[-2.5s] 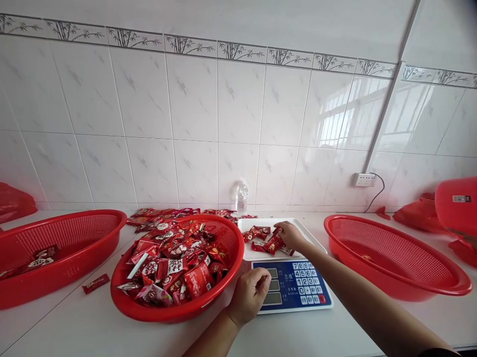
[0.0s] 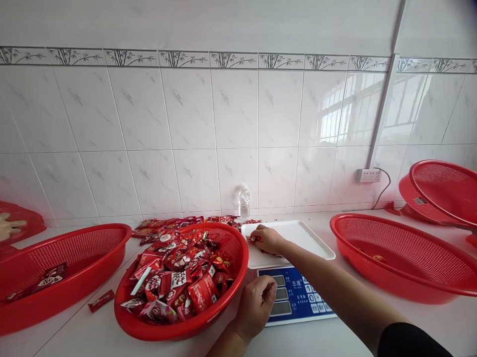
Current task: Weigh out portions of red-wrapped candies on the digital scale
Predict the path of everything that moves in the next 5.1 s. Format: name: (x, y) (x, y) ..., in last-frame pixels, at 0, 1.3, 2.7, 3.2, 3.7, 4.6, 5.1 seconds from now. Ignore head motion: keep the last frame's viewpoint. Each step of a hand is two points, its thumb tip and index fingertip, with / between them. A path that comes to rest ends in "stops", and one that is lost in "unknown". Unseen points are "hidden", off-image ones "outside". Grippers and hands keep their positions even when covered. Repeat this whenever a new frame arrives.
handful of red-wrapped candies: (258, 239) (265, 296) (265, 296) (266, 296) (270, 298) (299, 301) (371, 258)
small bunch of red candy packets: (285, 250) (285, 250) (273, 242) (310, 210) hidden hidden hidden
left hand: (276, 286)/(278, 293) (252, 267)/(279, 283) (266, 294)/(271, 281) (266, 293)/(273, 282) (269, 294)/(275, 283) (323, 321)/(304, 284) (303, 343)/(299, 305)
right hand: (257, 244)/(250, 239) (266, 306)/(253, 290) (258, 248)/(260, 240) (302, 211)/(307, 208) (362, 221)/(369, 223) (304, 280)/(288, 276) (371, 242)/(363, 239)

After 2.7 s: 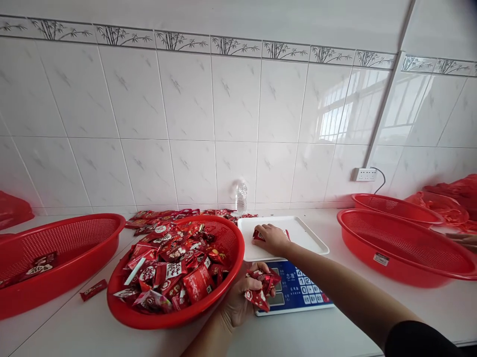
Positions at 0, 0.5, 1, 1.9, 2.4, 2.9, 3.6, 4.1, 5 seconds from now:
handful of red-wrapped candies: (261, 289) (261, 288) (264, 290) (294, 293) (365, 253) (378, 236) hidden hidden hidden
small bunch of red candy packets: (268, 236) (306, 206) hidden hidden hidden hidden hidden hidden hidden
left hand: (260, 286)/(266, 274) (261, 285)/(268, 275) (263, 286)/(270, 276) (316, 312)/(298, 278) (295, 333)/(293, 297) (282, 312)/(286, 296) (231, 242)/(238, 237) (229, 254)/(223, 254) (233, 261)/(228, 250)
right hand: (253, 242)/(255, 234) (298, 207)/(304, 204) (355, 219)/(362, 220) (298, 273)/(283, 269) (365, 238)/(356, 236) (368, 219)/(376, 212) (282, 275)/(276, 268) (285, 273)/(280, 264) (284, 272)/(279, 266)

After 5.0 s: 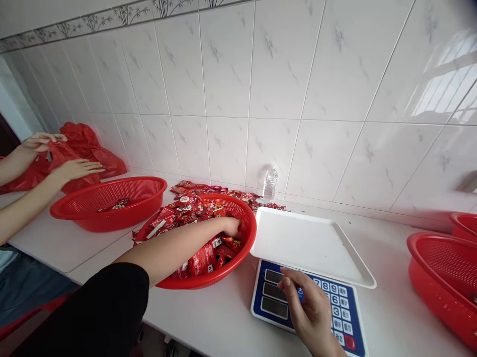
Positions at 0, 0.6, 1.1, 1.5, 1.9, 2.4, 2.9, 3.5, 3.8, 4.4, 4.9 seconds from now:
bunch of red and gold candy packets: (234, 236) (247, 199) (277, 236) (277, 236) (277, 236) (280, 234) (295, 245) (296, 242) (297, 241) (291, 240) (291, 233)
left hand: (242, 244)/(241, 232) (252, 209)/(247, 205) (249, 225)/(249, 221) (237, 250)/(241, 240) (247, 211)/(249, 204) (297, 223)/(289, 219) (295, 241)/(286, 230) unknown
right hand: (287, 283)/(281, 275) (285, 281)/(280, 274) (285, 279)/(278, 272) (284, 278)/(278, 270) (284, 278)/(277, 271) (284, 276)/(276, 269) (284, 276)/(276, 270) (284, 275)/(275, 270) (308, 267)/(302, 259) (297, 248)/(297, 226) (289, 241)/(286, 223)

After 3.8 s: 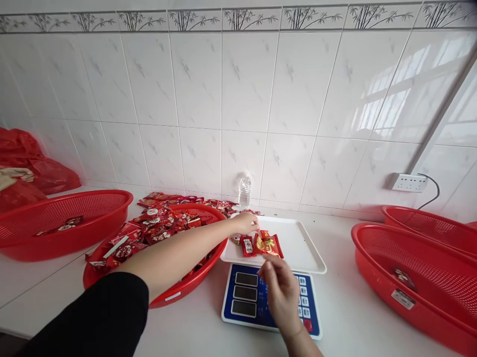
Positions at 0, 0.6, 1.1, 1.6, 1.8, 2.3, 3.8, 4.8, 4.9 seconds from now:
bunch of red and gold candy packets: (261, 244) (258, 244) (259, 238) (259, 232) (258, 230) (262, 221) hidden hidden hidden
left hand: (259, 229)/(258, 229) (244, 257)/(254, 230) (254, 253)/(260, 235) (263, 239)/(266, 228) (265, 231)/(263, 222) (272, 213)/(272, 223) unknown
right hand: (270, 266)/(265, 259) (264, 251)/(265, 231) (259, 246)/(258, 229) (260, 225)/(260, 220) (260, 218)/(260, 215) (268, 206)/(256, 215) (254, 220)/(249, 221) (258, 253)/(254, 251) (259, 252)/(255, 250)

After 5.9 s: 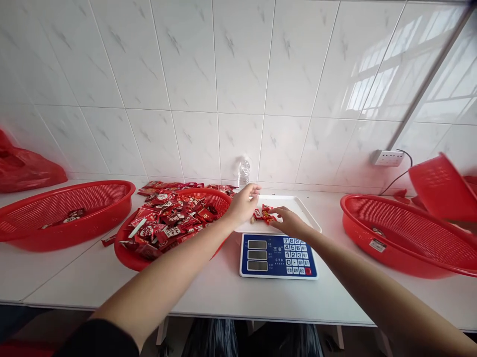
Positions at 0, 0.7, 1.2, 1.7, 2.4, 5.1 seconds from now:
handful of small red candies: (265, 215) (250, 216) stops
left hand: (254, 201)/(261, 194) (247, 263)/(252, 264) (246, 258)/(251, 260) (244, 254)/(249, 257) (243, 254)/(247, 257) unknown
right hand: (272, 223)/(268, 214) (210, 250)/(204, 241) (231, 206)/(228, 203) (253, 205)/(253, 199) (213, 236)/(203, 232) (208, 230)/(196, 212)

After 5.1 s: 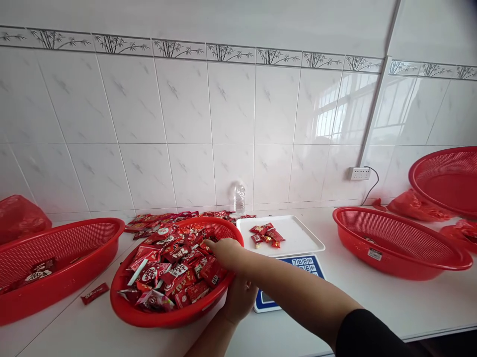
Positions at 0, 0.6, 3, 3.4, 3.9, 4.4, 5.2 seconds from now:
handful of small red candies: (267, 235) (261, 236) hidden (361, 241) stops
few small red candies: hidden hidden (261, 233) (261, 233) (248, 241) (277, 219) hidden
right hand: (219, 262)/(204, 243) (270, 233)/(256, 218) unknown

